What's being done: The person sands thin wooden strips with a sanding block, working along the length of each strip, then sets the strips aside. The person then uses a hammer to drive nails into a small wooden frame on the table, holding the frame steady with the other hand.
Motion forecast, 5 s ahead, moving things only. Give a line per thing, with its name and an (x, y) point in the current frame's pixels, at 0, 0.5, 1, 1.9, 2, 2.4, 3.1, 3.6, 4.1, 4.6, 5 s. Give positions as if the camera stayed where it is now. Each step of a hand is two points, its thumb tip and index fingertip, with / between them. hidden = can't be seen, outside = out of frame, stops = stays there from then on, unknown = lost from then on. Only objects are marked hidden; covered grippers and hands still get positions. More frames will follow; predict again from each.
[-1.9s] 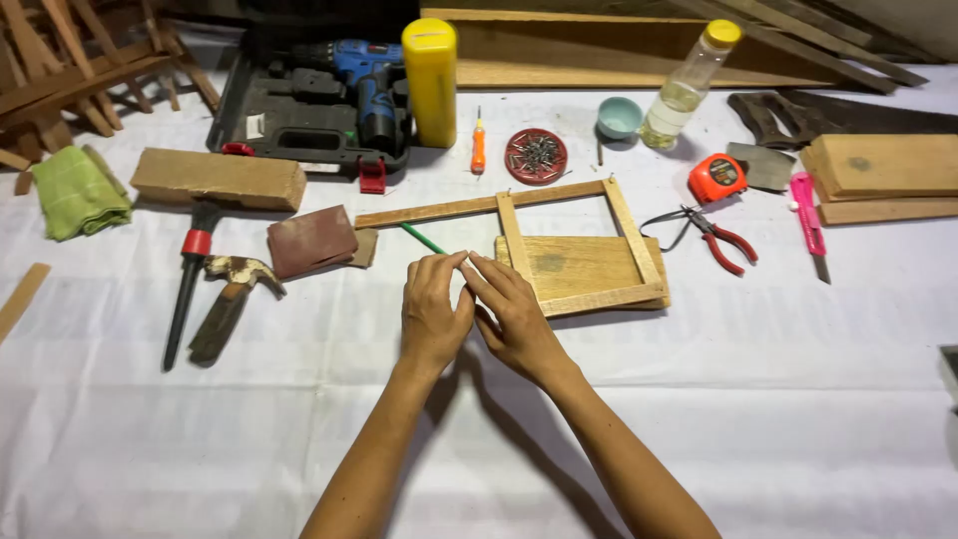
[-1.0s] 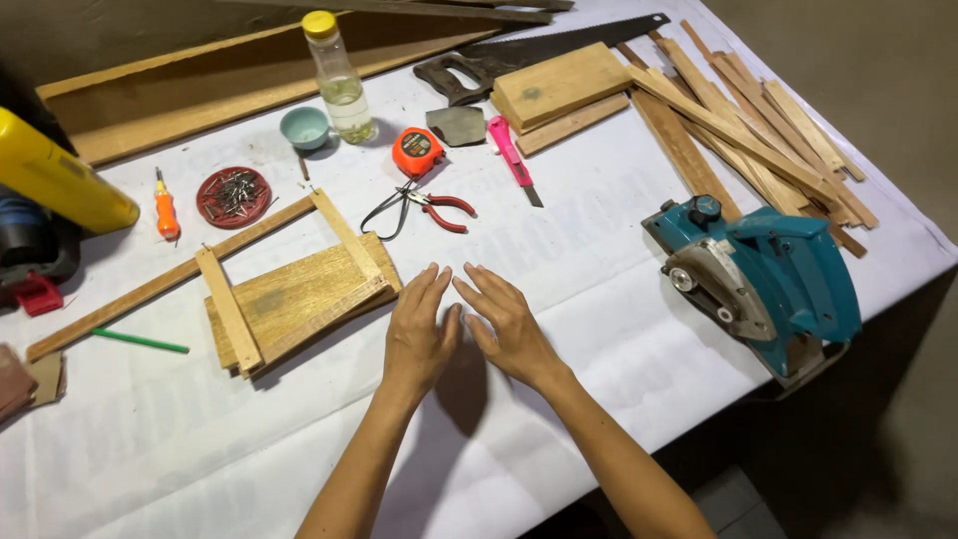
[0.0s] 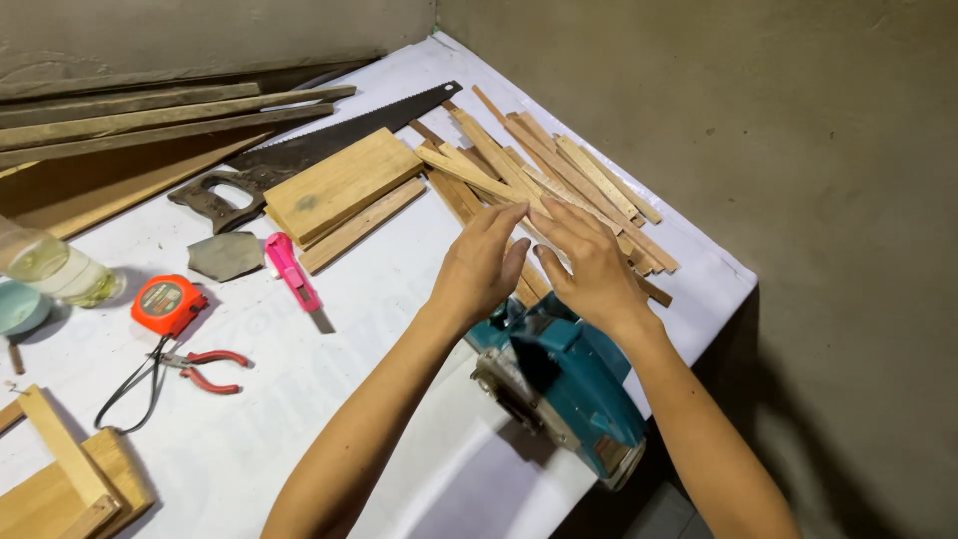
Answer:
short thin wooden strip: hidden (563, 165) (563, 165) (549, 174) (549, 174) (548, 179) (557, 197) (552, 224) (545, 216) (554, 200) (513, 210)
long pale wooden strip: (512, 195) (514, 198) (517, 217) (503, 227) stops
long pale wooden strip: hidden hidden (550, 125) (550, 125) (550, 125) (550, 125) (550, 125) (563, 188) (570, 207) stops
left hand: (524, 245)/(525, 204) (546, 235)/(565, 202) (556, 227)/(557, 220) (545, 226)/(539, 220) (544, 226)/(549, 218) (542, 208)/(544, 192) (533, 223)/(531, 214) (532, 218)/(524, 222) (528, 218)/(519, 214) (527, 218)/(540, 181) (497, 220)/(509, 197)
right hand: (539, 251)/(532, 212) (592, 260)/(596, 225) (599, 243)/(596, 219) (585, 230)/(589, 213) (584, 226)/(589, 213) (601, 216)/(595, 215) (597, 216)/(591, 201) (608, 233)/(607, 207) (567, 244)/(570, 232) (590, 241)/(581, 213) (537, 229)/(528, 204)

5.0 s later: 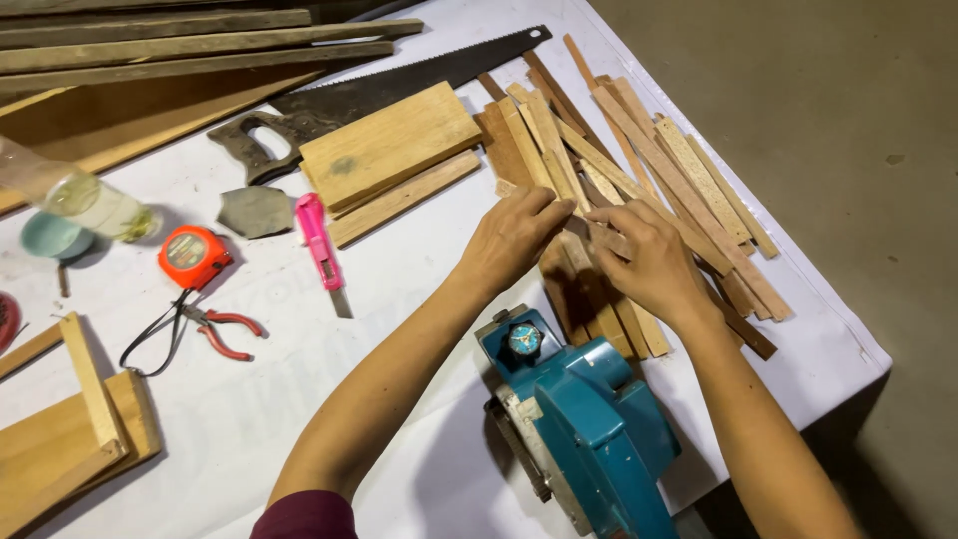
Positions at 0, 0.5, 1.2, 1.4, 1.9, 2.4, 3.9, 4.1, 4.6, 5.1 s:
short thin wooden strip: (572, 219) (432, 284) outside outside outside outside outside outside outside outside
left hand: (551, 226)/(569, 202) (423, 293)/(426, 266) outside/(176, 531) outside outside outside outside outside outside outside
right hand: (597, 246)/(591, 216) (466, 296)/(443, 267) (257, 515)/(178, 533) outside outside outside outside outside outside outside

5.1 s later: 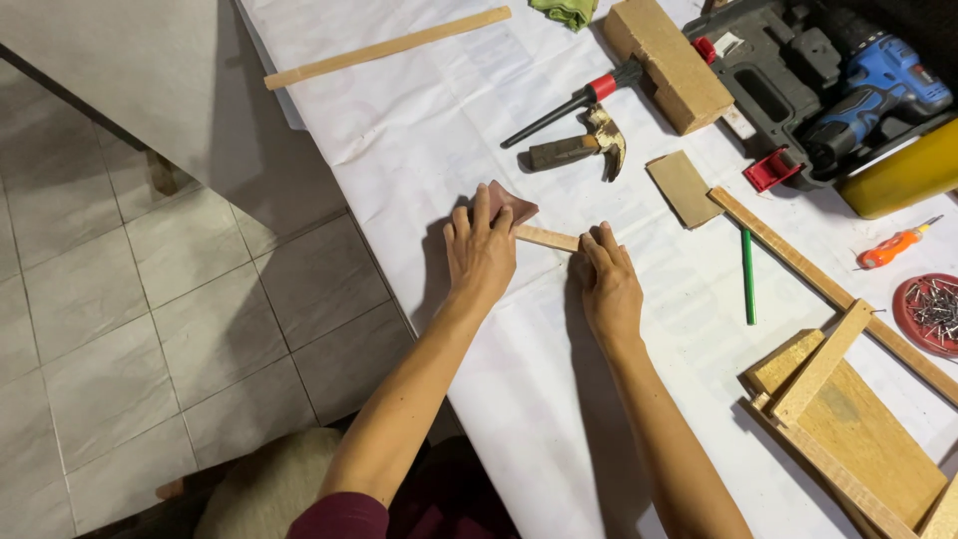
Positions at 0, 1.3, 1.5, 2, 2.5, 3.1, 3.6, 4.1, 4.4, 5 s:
folded reddish-brown sandpaper: (506, 208) (532, 211) (509, 200) (543, 217) (585, 241) (549, 213) (506, 196) (593, 232) (594, 239) (568, 234)
short thin wooden strip: (536, 235) (554, 228) (548, 228) (555, 232) (547, 227) (561, 236) (548, 226) (546, 227) (553, 224) (557, 229)
left hand: (513, 235)/(507, 209) (530, 246)/(541, 216) (505, 225)/(514, 198) (534, 244)/(545, 216) (577, 270)/(589, 239) (537, 241)/(555, 210) (504, 217)/(511, 190) (586, 258)/(594, 230) (589, 269)/(600, 236) (529, 229)/(531, 204)
right hand: (581, 258)/(586, 235) (606, 266)/(597, 243) (606, 275)/(597, 246) (602, 275)/(598, 246) (600, 285)/(597, 257) (604, 282)/(600, 251) (594, 280)/(600, 247) (613, 273)/(609, 252) (614, 275)/(607, 253) (509, 289)/(548, 212)

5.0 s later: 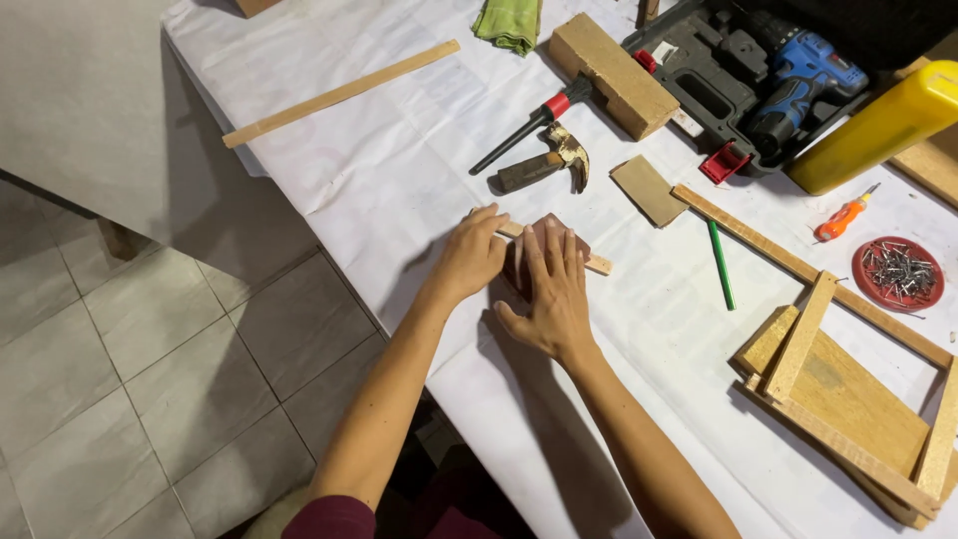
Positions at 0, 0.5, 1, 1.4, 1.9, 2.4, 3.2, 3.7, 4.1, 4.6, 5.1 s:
folded reddish-brown sandpaper: (552, 246) (519, 245) (564, 254) (523, 243) (532, 244) (588, 264) (603, 273) (534, 250) (577, 258) (580, 261) (518, 246)
short thin wooden strip: (539, 241) (536, 252) (519, 243) (529, 247) stops
left hand: (512, 244)/(509, 219) (478, 233)/(493, 227) (480, 229)/(488, 228) (477, 229)/(485, 229) (479, 231)/(485, 232) (477, 230)/(484, 230) (479, 228)/(481, 231) (476, 230)/(485, 229) stops
right hand: (502, 306)/(531, 227) (481, 274)/(502, 232) (529, 275)/(542, 236) (485, 272)/(502, 231) (498, 277)/(509, 232) (556, 286)/(567, 253) (570, 296)/(582, 260) (510, 279)/(513, 239) (553, 287)/(560, 246) (554, 289)/(560, 252) (500, 279)/(499, 235)

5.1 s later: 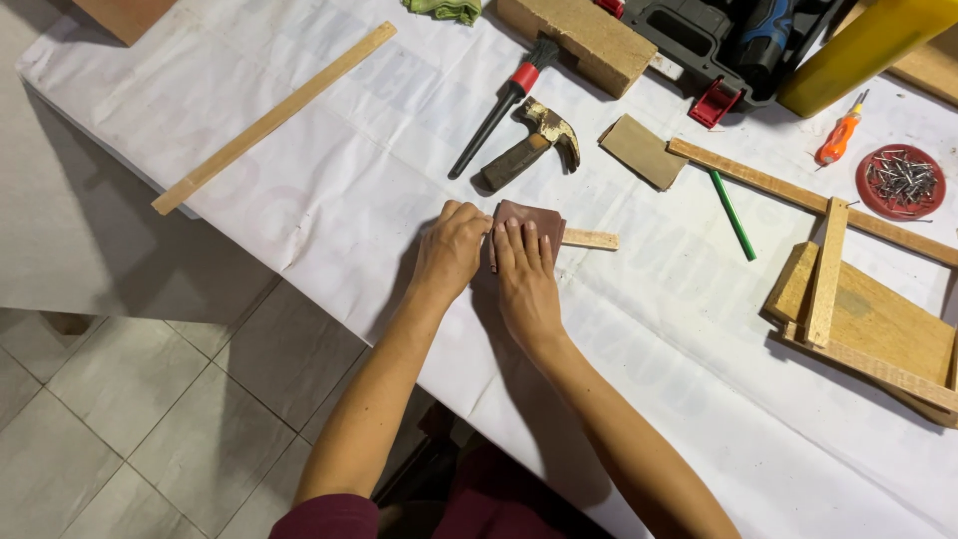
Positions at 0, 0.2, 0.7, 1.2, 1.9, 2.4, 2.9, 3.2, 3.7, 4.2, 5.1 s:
folded reddish-brown sandpaper: (528, 231) (601, 234) (565, 219) (638, 217) (635, 216) (548, 223) (617, 215) (550, 223) (541, 227) (654, 226) (637, 232)
left hand: (477, 228)/(489, 220) (479, 226)/(488, 221) (482, 232)/(491, 233) (486, 230)/(490, 232) (487, 229)/(490, 230) (487, 235)/(493, 230) (484, 233)/(490, 234) (486, 233)/(492, 233) (485, 233)/(490, 236) (485, 240)/(490, 242) (484, 245)/(489, 245)
right hand: (516, 269)/(506, 223) (579, 266)/(578, 227) (544, 263)/(539, 215) (623, 246)/(615, 206) (611, 249)/(610, 205) (530, 261)/(523, 217) (610, 252)/(593, 204) (532, 263)/(524, 221) (531, 265)/(519, 219) (632, 252)/(625, 211) (616, 262)/(615, 223)

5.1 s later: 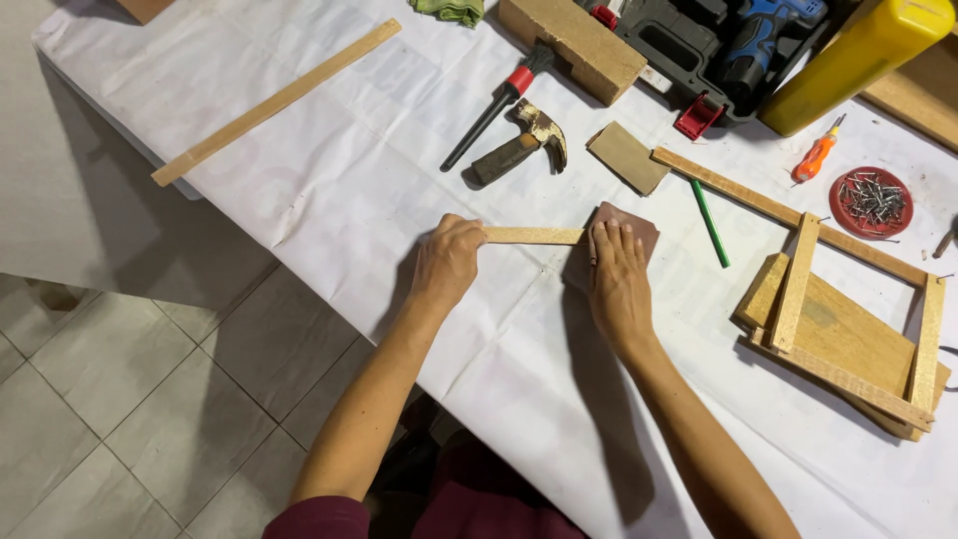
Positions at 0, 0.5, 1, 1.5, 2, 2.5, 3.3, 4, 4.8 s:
folded reddish-brown sandpaper: (624, 234) (581, 229) (521, 230) (628, 231) (563, 237) (563, 223) (531, 235) (522, 224) (460, 225)
left hand: (476, 237)/(481, 237) (473, 237)/(482, 237) (474, 240)/(483, 238) (478, 240)/(483, 239) (538, 226)/(540, 198) (585, 249)/(559, 216) (545, 259)/(537, 233) (532, 250)/(526, 222) (472, 245)/(472, 224)
right hand: (603, 262)/(604, 224) (566, 260)/(559, 221) (507, 264)/(499, 223) (609, 264)/(605, 225) (553, 295)/(604, 220) (607, 267)/(614, 221) (599, 271)/(598, 233) (590, 269)/(601, 228) (603, 266)/(592, 226)

